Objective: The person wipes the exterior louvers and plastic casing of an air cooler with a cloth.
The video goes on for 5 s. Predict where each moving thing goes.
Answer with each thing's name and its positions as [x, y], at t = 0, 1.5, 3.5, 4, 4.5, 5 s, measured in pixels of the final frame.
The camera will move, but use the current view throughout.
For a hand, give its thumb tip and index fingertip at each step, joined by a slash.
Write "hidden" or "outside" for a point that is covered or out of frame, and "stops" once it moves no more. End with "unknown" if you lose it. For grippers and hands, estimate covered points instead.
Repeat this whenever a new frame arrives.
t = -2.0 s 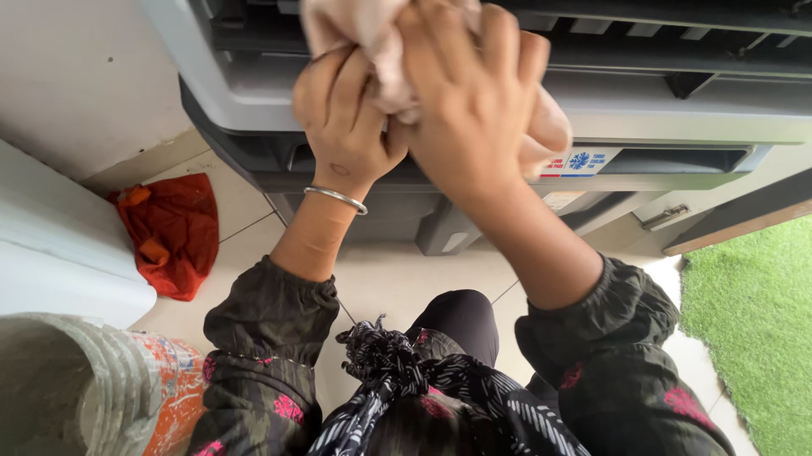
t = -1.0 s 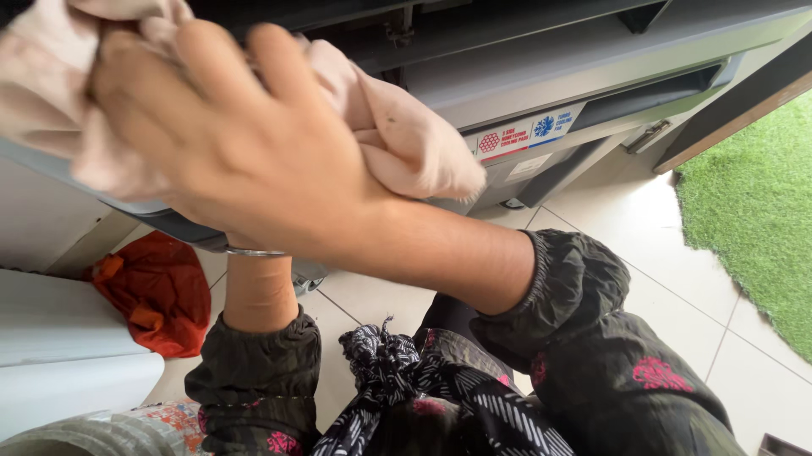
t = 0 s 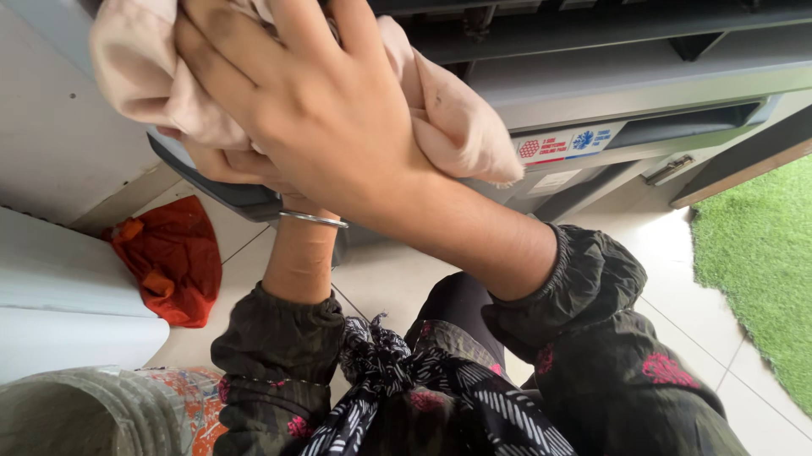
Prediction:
pale pink cloth: [298, 82] [733, 41] outside outside outside outside
left hand: [313, 90]/[262, 66] [485, 52]/outside [559, 63]/outside [624, 44]/outside [619, 47]/outside [628, 52]/outside
right hand: [235, 118]/[208, 31] [675, 43]/outside outside [801, 43]/outside outside outside

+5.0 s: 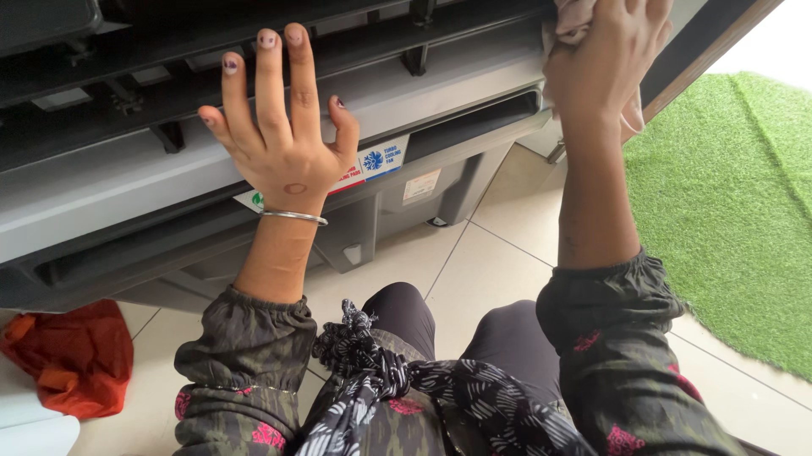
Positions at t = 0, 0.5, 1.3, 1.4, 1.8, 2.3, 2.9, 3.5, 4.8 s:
pale pink cloth: [586, 38] [527, 47] [415, 100] [417, 103] [314, 132] [375, 99] [210, 160] [147, 181] [48, 250]
left hand: [316, 105]/[294, 34] [317, 108]/[303, 50] [323, 119]/[319, 70] [312, 136]/[306, 92] [108, 176]/[56, 139] [101, 183]/[29, 150] [99, 189]/[30, 154] [80, 235]/outside outside
right hand: [580, 39]/outside [510, 49]/[511, 40] [406, 119]/[400, 55] [408, 114]/[400, 51] [302, 147]/[277, 83] [323, 98]/[360, 72] [183, 176]/[160, 147] [93, 196]/[44, 150] outside

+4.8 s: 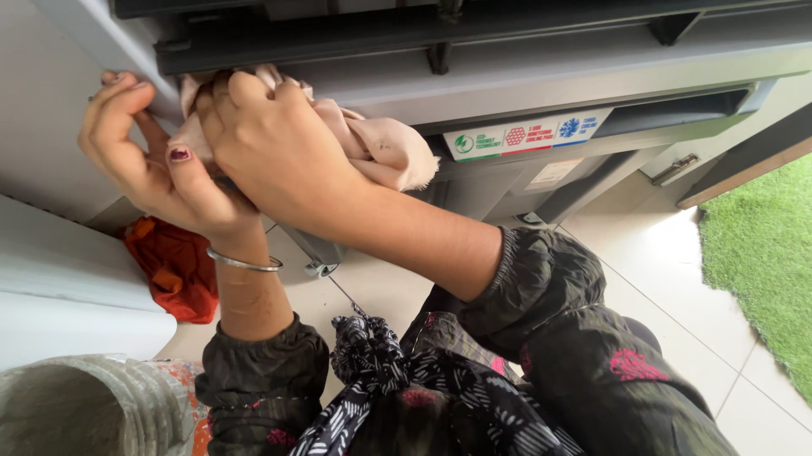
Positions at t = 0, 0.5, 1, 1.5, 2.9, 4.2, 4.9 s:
pale pink cloth: [304, 127] [449, 118] [523, 107] [557, 101] [538, 101] [676, 65] outside
left hand: [183, 145]/[145, 89] [375, 129]/[373, 87] [420, 124]/[398, 81] [432, 102]/[417, 76] [406, 99]/[405, 99] [591, 126]/[604, 104] [672, 61]/[663, 21]
right hand: [244, 144]/[245, 111] [384, 144]/[382, 94] [502, 151]/[508, 114] [540, 120]/[547, 65] [499, 133]/[508, 54] [648, 92]/[679, 41] [759, 87]/outside

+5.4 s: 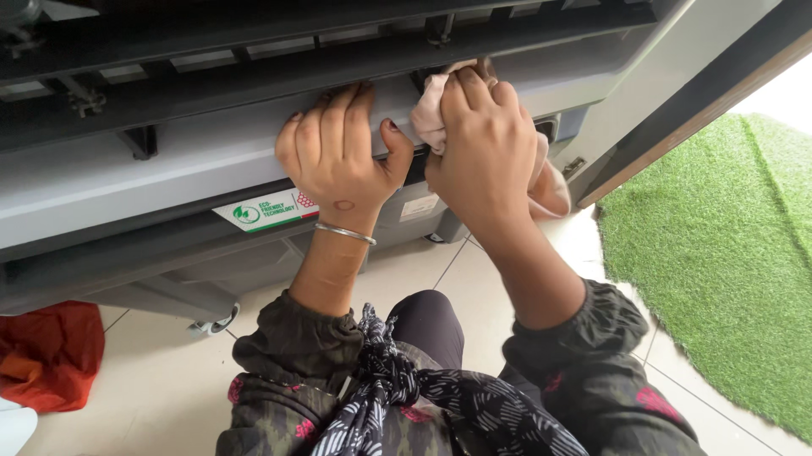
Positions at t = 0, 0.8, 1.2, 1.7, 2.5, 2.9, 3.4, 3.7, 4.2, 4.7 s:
pale pink cloth: [476, 129] [610, 111] [611, 118] [572, 118] [526, 122] [430, 132] [357, 137] [354, 146] [341, 133] [370, 136]
left hand: [381, 117]/[363, 87] [376, 119]/[363, 93] [376, 120]/[360, 95] [381, 123]/[363, 99] [381, 124]/[360, 96] [389, 138]/[373, 87] [349, 187]/[336, 148] [400, 223]/[307, 139] [368, 151]/[334, 104] [362, 136]/[349, 110]
right hand: [461, 141]/[462, 94] [584, 115]/[594, 88] [565, 117]/[566, 93] [559, 124]/[573, 90] [507, 135]/[537, 93] [398, 155]/[432, 115] [347, 162]/[361, 96] [356, 152]/[370, 88] [372, 135]/[385, 99] [393, 148]/[399, 93]

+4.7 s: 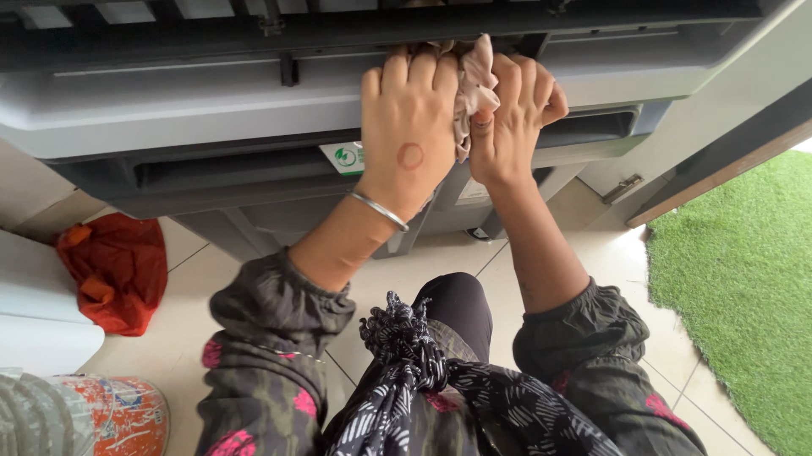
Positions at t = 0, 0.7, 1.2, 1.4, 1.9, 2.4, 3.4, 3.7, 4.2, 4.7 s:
pale pink cloth: [459, 95] [318, 122] [178, 138] [220, 137] [251, 135] [106, 157] [124, 155] [128, 142] [248, 133] [295, 135]
left hand: [451, 94]/[445, 67] [350, 128]/[311, 99] [190, 146]/[130, 104] [245, 130]/[190, 91] [265, 119]/[229, 85] [129, 136]/[78, 115] [139, 139]/[68, 116] [132, 110]/[97, 114] [269, 116]/[228, 97] [325, 126]/[283, 101]
right hand: [485, 106]/[491, 58] [338, 117]/[368, 52] [322, 130]/[358, 73] [315, 112]/[348, 70] [304, 121]/[328, 101] [292, 126]/[318, 94] [300, 115]/[322, 89] [300, 115]/[321, 89] [301, 119]/[321, 86] [302, 130]/[329, 84]

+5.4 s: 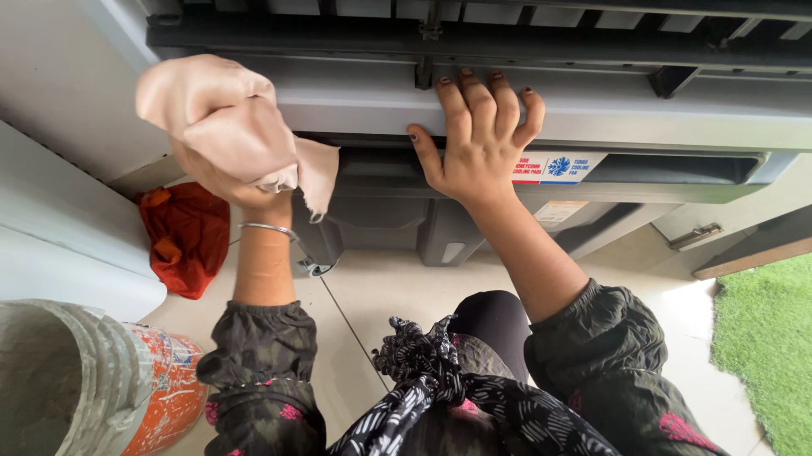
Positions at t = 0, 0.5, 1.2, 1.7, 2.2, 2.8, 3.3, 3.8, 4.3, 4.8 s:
pale pink cloth: [235, 127] [404, 149] [596, 134] [448, 123] [645, 141] [488, 125] [656, 144] [739, 155] [441, 163] [584, 172]
left hand: [296, 122]/[261, 110] [407, 146]/[377, 120] [440, 153]/[403, 92] [381, 128]/[379, 86] [378, 128]/[379, 87] [367, 132]/[366, 90] [366, 130]/[360, 89] [365, 125]/[358, 86] [359, 125]/[356, 82] [380, 124]/[359, 83]
right hand: [415, 121]/[449, 79] [418, 175]/[448, 91] [557, 161]/[580, 127] [413, 178]/[409, 137] [596, 147]/[624, 116] [454, 153]/[452, 111] [623, 144]/[653, 115] [730, 153]/[777, 142] [442, 193]/[428, 174] [565, 179]/[571, 164]

